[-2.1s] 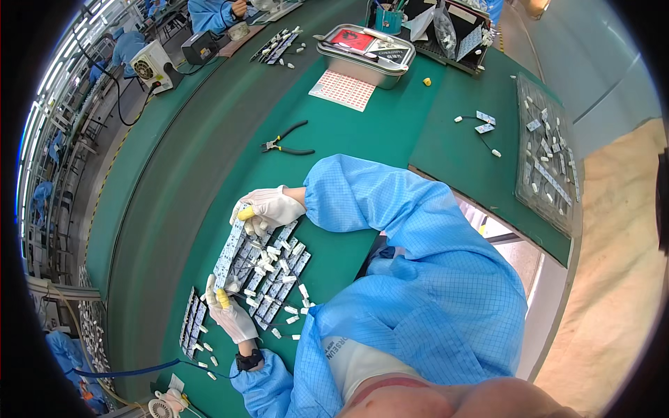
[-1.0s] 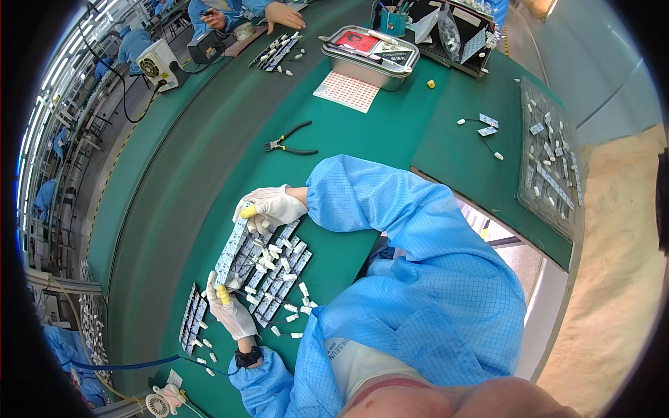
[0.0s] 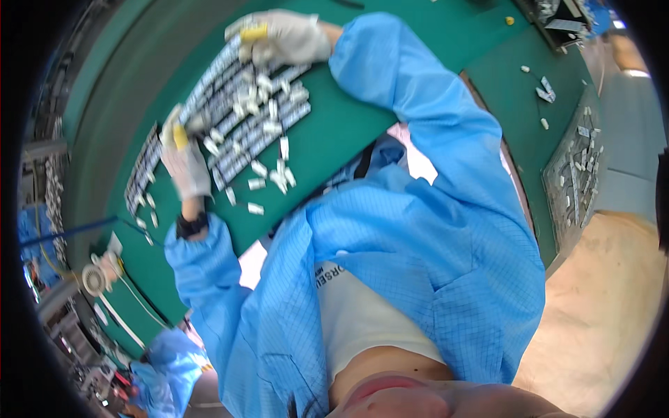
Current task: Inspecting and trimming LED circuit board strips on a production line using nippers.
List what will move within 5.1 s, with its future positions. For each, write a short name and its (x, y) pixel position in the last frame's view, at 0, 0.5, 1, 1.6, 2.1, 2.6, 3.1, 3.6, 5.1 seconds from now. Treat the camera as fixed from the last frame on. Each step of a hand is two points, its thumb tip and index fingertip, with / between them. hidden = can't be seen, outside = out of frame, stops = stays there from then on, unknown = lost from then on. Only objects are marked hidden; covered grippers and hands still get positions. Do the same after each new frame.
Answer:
white LED circuit strip with wired connectors: (207, 75) (172, 100) (173, 72) (170, 86) (174, 87) (184, 79) (190, 81) stops
left hand: (182, 130)/(180, 110) (164, 135)/(171, 113) (160, 126)/(170, 101) (156, 138)/(167, 112) (154, 138)/(166, 112) (170, 134)/(169, 111) (174, 137)/(163, 117) (180, 142)/(170, 121) (170, 141)/(160, 121)
right hand: (244, 35)/(230, 40) outside outside outside outside outside outside (303, 3)/(267, 4) (298, 7)/outside

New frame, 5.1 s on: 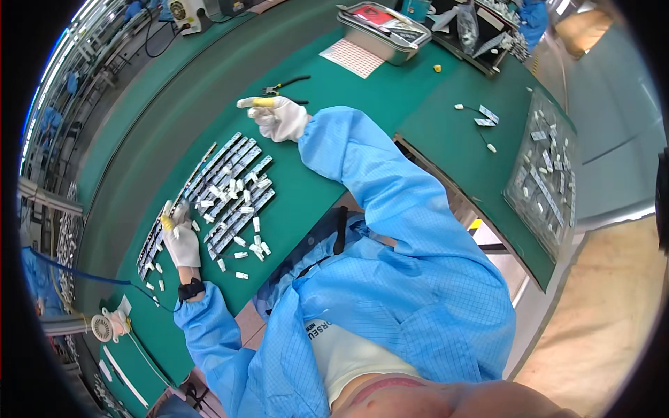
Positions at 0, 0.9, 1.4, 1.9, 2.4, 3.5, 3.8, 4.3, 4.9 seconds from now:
white LED circuit strip with wired connectors: (192, 175) (188, 177) (170, 165) (178, 166) (175, 164) (176, 169) (173, 171) (169, 169) (168, 167)
left hand: (176, 219)/(168, 202) (166, 227)/(168, 210) (146, 211)/(145, 191) (156, 211)/(152, 193) (161, 212)/(149, 192) (156, 213)/(150, 191) (151, 217)/(148, 194) (147, 217)/(146, 194) (148, 212)/(143, 189)
right hand: (261, 110)/(241, 105) (269, 107)/(242, 110) (195, 106)/(197, 114) (202, 108)/(208, 117) (203, 110)/(208, 107) (212, 104)/(213, 105) (207, 104)/(210, 101) (202, 103)/(205, 99) (205, 106)/(205, 108)

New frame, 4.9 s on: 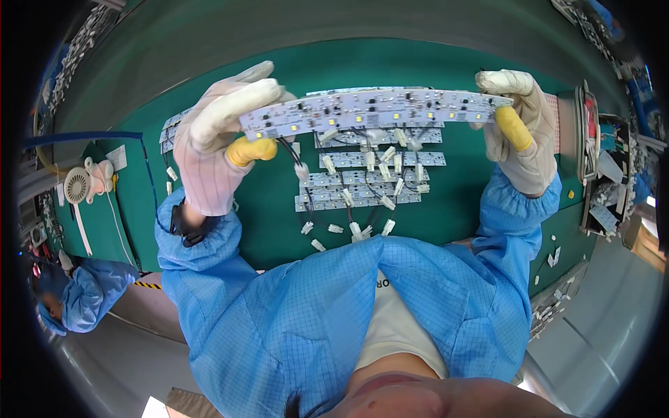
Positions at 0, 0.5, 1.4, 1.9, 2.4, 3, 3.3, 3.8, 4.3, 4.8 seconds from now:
white LED circuit strip with wired connectors: (374, 108) (384, 105) (387, 101) (390, 94) (365, 107) (359, 98) (371, 86) (369, 86) (370, 84) (355, 83)
left hand: (278, 164)/(275, 84) (267, 137)/(272, 85) (246, 112)/(245, 59) (248, 101)/(248, 58) (282, 174)/(278, 87) (271, 172)/(269, 86) (259, 95)/(257, 55) (262, 142)/(260, 73) (256, 98)/(258, 85) (242, 88)/(251, 88)
right hand: (506, 106)/(479, 75) (515, 120)/(471, 85) (492, 132)/(468, 79) (525, 139)/(474, 77) (497, 98)/(462, 68) (493, 93)/(459, 63) (501, 114)/(467, 71) (488, 89)/(451, 54) (477, 70)/(456, 91) (445, 75)/(445, 99)

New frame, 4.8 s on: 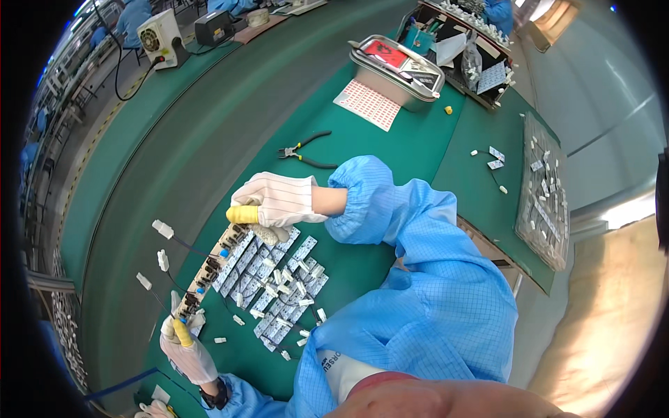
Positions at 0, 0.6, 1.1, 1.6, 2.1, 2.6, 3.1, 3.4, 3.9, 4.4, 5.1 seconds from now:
white LED circuit strip with wired connectors: (212, 268) (214, 275) (211, 272) (204, 273) (194, 283) (177, 322) (156, 343) (156, 343) (156, 343) hidden hidden
white LED circuit strip with wired connectors: (232, 260) (232, 260) (232, 260) (232, 260) (232, 260) (232, 260) (213, 277) (223, 270) (217, 277) (212, 282) (213, 276)
left hand: (175, 316)/(182, 310) (193, 324)/(193, 311) (176, 309)/(179, 295) (163, 326)/(182, 303) (168, 330)/(179, 305) (160, 348)/(157, 340) (180, 355)/(175, 300) (212, 336)/(186, 310) (202, 351)/(176, 312) (196, 350)/(174, 315) (187, 345)/(163, 315)
right hand: (231, 219)/(252, 225) (237, 194)/(249, 209) (234, 232)/(240, 225) (240, 216)/(242, 214) (232, 215)/(225, 205) (268, 207)/(242, 204) (238, 208)/(229, 196) (239, 213)/(235, 198) (241, 213)/(237, 192) (248, 229)/(236, 203) (242, 236)/(228, 216)

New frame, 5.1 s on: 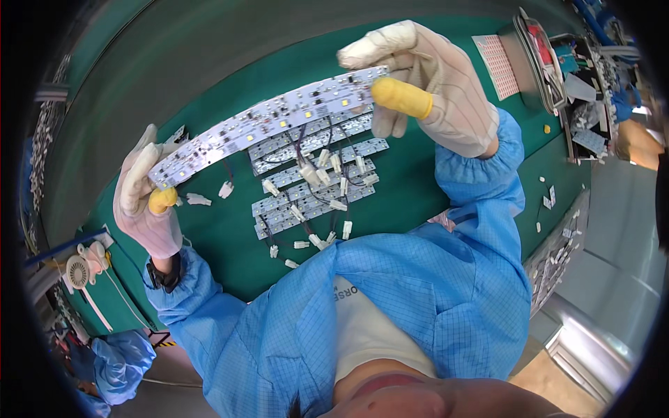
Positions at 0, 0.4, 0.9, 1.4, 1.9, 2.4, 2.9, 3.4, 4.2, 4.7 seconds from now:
white LED circuit strip with wired connectors: (268, 117) (271, 111) (267, 116) (258, 128) (268, 111) (255, 121) (254, 110) (262, 111) (267, 108) (256, 112)
left hand: (167, 200)/(152, 144) (157, 176)/(158, 132) (163, 186)/(146, 140) (173, 223)/(154, 152) (163, 165)/(168, 129) (177, 199)/(160, 148) (174, 168)/(165, 135) (178, 149)/(172, 126) (169, 147)/(183, 133) (160, 152)/(184, 140)
right hand: (377, 89)/(351, 54) (384, 97)/(351, 65) (408, 107)/(355, 45) (413, 90)/(357, 42) (377, 97)/(347, 65) (372, 70)/(345, 41) (370, 83)/(347, 45) (368, 103)/(338, 54) (366, 66)/(358, 87) (359, 107)/(362, 80)

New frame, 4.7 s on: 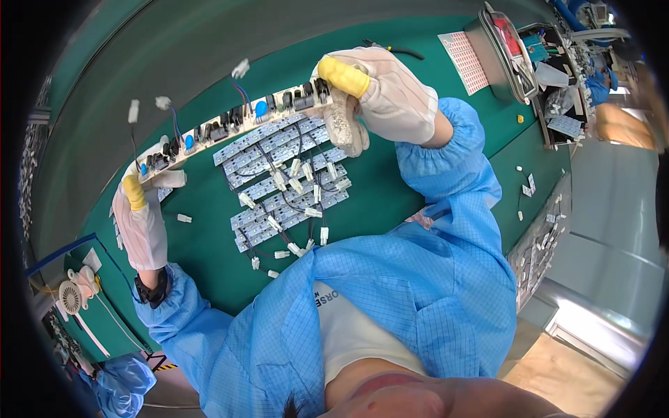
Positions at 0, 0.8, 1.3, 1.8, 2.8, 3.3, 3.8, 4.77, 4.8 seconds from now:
white LED circuit strip with wired connectors: (226, 125) (181, 137) (136, 163) hidden hidden hidden hidden hidden hidden
white LED circuit strip with wired connectors: (266, 132) (266, 132) (266, 132) (266, 132) (235, 137) (221, 140) (228, 124) (251, 123) (253, 123)
bunch of LED circuit strips with connectors: (153, 157) (153, 157) (144, 184) (91, 128) (73, 152) stops
left hand: (139, 170)/(161, 157) (129, 169)/(136, 147) (154, 215)/(133, 178) (96, 113)/(84, 104) (183, 234)/(163, 159) (166, 182)/(186, 166) (190, 164)/(198, 154) (203, 164)/(209, 155) (203, 162)/(210, 155)
right hand: (320, 112)/(323, 86) (297, 97)/(281, 65) (324, 99)/(271, 75) (298, 93)/(276, 82) (311, 76)/(302, 57) (291, 112)/(281, 111) (290, 98)/(273, 96) (299, 112)/(285, 95) (299, 109)/(287, 95)

